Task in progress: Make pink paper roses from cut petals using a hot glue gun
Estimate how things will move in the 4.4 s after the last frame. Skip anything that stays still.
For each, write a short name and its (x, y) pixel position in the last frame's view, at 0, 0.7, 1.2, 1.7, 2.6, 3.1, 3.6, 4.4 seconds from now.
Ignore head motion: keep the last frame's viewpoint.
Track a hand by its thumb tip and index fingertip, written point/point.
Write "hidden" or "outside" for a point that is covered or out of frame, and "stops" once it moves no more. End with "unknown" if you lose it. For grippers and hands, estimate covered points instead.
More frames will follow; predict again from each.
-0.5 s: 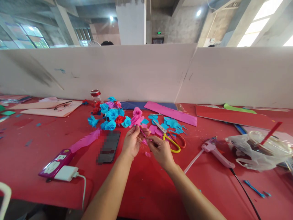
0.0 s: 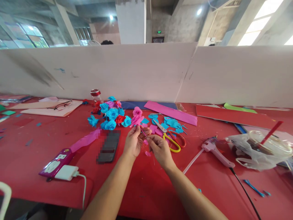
pink paper rose with stem: (137, 122) (138, 121) (138, 124) (139, 124) (142, 130) (138, 126) (134, 123) (140, 127)
left hand: (141, 125)/(142, 127) (142, 126)/(143, 126) (144, 127)/(144, 128) (150, 131)/(149, 126) unknown
right hand: (148, 138)/(146, 143) (149, 138)/(146, 137) (148, 138)/(146, 141) (150, 137)/(148, 138) (150, 137)/(148, 137) (151, 138)/(149, 138) (151, 138)/(147, 136) (152, 137)/(149, 135)

